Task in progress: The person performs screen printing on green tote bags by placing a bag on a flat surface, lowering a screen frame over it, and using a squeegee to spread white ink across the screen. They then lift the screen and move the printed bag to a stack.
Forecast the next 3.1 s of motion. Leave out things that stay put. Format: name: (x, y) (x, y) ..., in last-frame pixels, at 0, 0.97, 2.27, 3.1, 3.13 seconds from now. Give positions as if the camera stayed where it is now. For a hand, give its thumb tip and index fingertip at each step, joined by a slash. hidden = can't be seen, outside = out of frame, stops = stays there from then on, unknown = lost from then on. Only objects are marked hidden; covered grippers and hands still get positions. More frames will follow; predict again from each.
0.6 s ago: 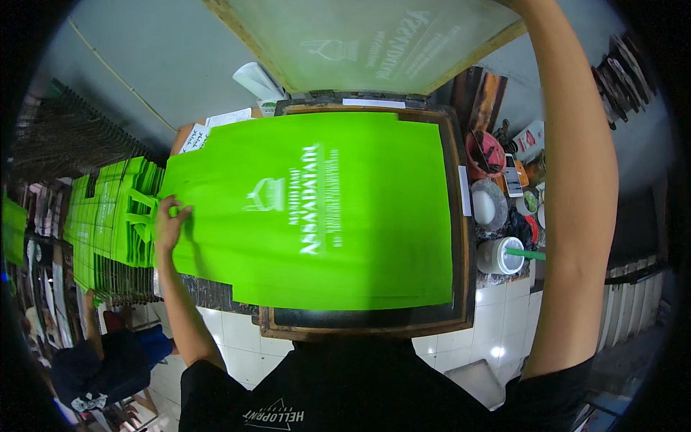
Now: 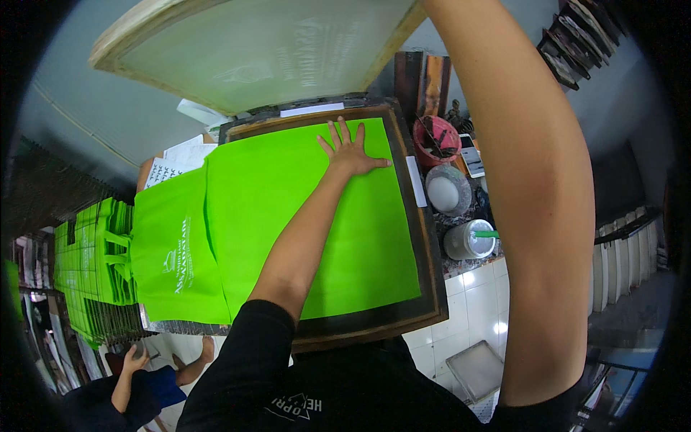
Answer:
plain green tote bag: (308, 221) (308, 210) stops
wooden screen printing frame: (270, 52) hidden (305, 202) (311, 196) (311, 196)
left hand: (390, 166)/(358, 125) (399, 154)/(361, 113) (248, 303)/(263, 307) (306, 153)/(329, 131) (306, 153)/(329, 132)

